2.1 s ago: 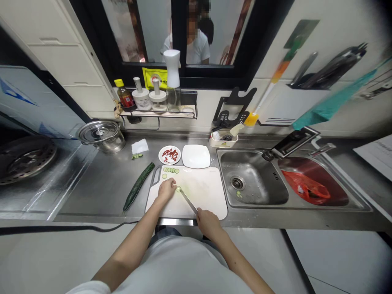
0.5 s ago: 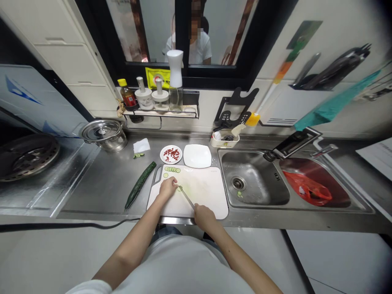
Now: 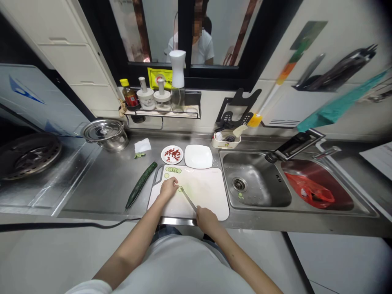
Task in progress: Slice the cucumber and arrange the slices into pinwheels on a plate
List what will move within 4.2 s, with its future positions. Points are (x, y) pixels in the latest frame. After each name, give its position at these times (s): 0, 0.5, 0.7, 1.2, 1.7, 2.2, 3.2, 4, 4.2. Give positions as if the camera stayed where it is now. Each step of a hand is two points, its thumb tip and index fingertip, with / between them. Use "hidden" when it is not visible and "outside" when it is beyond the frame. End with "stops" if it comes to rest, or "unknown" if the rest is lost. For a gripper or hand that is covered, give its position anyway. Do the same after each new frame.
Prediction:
kitchen knife with black handle: (192, 204) (193, 201) (193, 199) (197, 207) (208, 206) stops
thin cucumber slice: (181, 189) (181, 188) (181, 188) (182, 189) (182, 188) (169, 178) hidden hidden hidden
left hand: (176, 186)/(177, 183) (177, 186)/(177, 183) (178, 186)/(177, 183) (179, 189)/(179, 186) (178, 188)/(179, 188) (168, 178)/(167, 179) (168, 174)/(168, 171) (178, 172)/(178, 170) (175, 173)/(177, 172)
right hand: (201, 214)/(197, 213) (201, 209)/(198, 209) (203, 208)/(199, 207) (205, 217)/(203, 216) (214, 213)/(211, 216) stops

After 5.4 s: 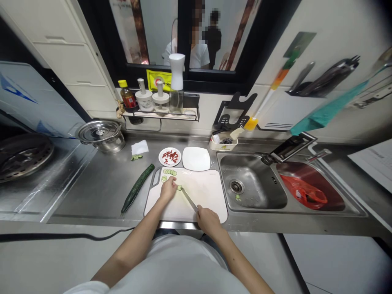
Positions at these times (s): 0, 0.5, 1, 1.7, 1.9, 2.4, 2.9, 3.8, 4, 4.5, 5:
right hand: (201, 213)/(198, 212) (201, 213)/(197, 212) (201, 211)/(197, 210) (198, 209)/(195, 207) (199, 209)/(195, 207) (200, 210)/(196, 208) (202, 207)/(198, 205) (203, 204)/(199, 204) (203, 202)/(200, 202) (205, 210)/(201, 208) (205, 208)/(205, 208)

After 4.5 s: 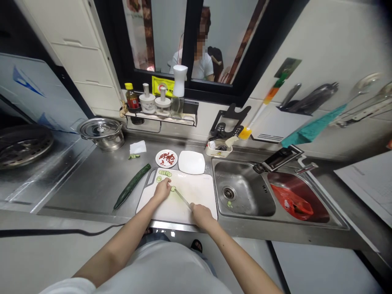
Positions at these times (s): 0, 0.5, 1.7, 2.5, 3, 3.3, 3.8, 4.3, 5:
kitchen knife with black handle: (187, 203) (191, 202) (193, 199) (195, 201) (196, 201) (196, 201) (195, 200) (194, 200) (191, 207)
thin cucumber slice: (173, 189) (173, 188) (158, 180) hidden hidden hidden hidden (158, 180) (158, 180)
thin cucumber slice: hidden hidden hidden hidden (169, 174) (169, 174) (174, 182) (175, 188) (174, 188)
left hand: (168, 186)/(171, 181) (172, 190)/(173, 187) (155, 181)/(156, 180) (161, 179)/(163, 177) (169, 175)/(169, 174) (168, 175)/(169, 174) (172, 182)/(172, 180) (173, 188)/(174, 186) (170, 187)/(171, 184)
right hand: (196, 211)/(192, 210) (196, 209)/(196, 210) (197, 210)/(199, 198) (198, 208)/(201, 211) (199, 209)/(201, 215) (199, 209)/(201, 215) (198, 211)/(201, 214) (198, 211)/(200, 212) (197, 218)/(199, 220)

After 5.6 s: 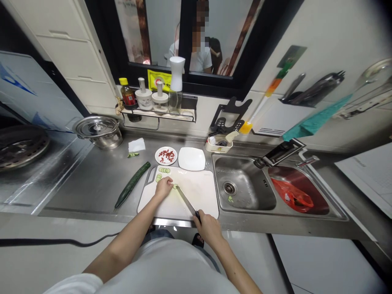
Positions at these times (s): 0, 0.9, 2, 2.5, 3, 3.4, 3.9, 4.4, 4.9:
kitchen knife with black handle: (190, 206) (189, 205) (189, 204) (190, 203) (190, 204) (190, 201) (190, 202) (191, 204) (194, 196)
right hand: (196, 216)/(198, 217) (196, 216)/(197, 215) (196, 215)/(197, 216) (196, 212)/(197, 211) (196, 213)/(197, 212) (198, 210)/(198, 208) (199, 211)/(199, 210) (199, 216)/(200, 216) (199, 209)/(200, 211)

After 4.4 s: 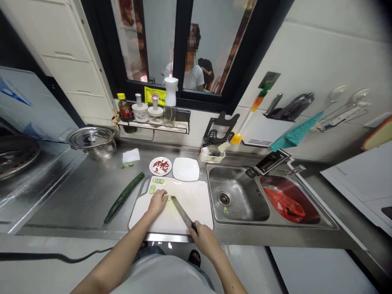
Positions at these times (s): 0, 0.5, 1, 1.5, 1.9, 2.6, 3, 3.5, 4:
kitchen knife with black handle: (184, 216) (187, 206) stops
thin cucumber slice: (170, 198) (170, 197) (170, 197) (170, 197) (170, 198) (164, 198) (154, 192) (151, 191) hidden
left hand: (165, 195)/(167, 194) (167, 197)/(167, 194) (167, 197)/(168, 196) (167, 197)/(168, 196) (168, 198)/(168, 198) (163, 198)/(163, 197) (153, 194)/(153, 191) (149, 193)/(150, 191) (153, 189)/(153, 188)
right hand: (192, 228)/(194, 229) (192, 221)/(194, 223) (192, 219)/(194, 223) (192, 221)/(194, 214) (192, 221)/(194, 221) stops

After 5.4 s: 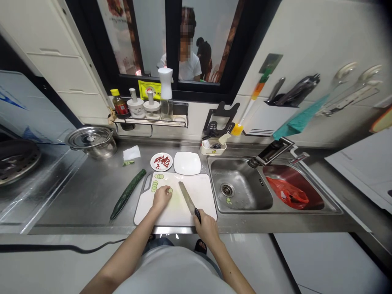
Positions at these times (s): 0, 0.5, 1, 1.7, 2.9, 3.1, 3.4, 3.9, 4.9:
kitchen knife with black handle: (189, 202) (184, 209) (182, 209) (182, 209) (182, 210) (182, 208) (182, 206) (185, 204) (184, 203)
right hand: (196, 215)/(196, 215) (192, 221)/(192, 222) (190, 223)/(190, 222) (189, 222)/(188, 220) (188, 221)/(188, 220) (189, 220)/(188, 218) (192, 217)/(190, 214) (195, 213)/(194, 210) (195, 212)/(193, 209)

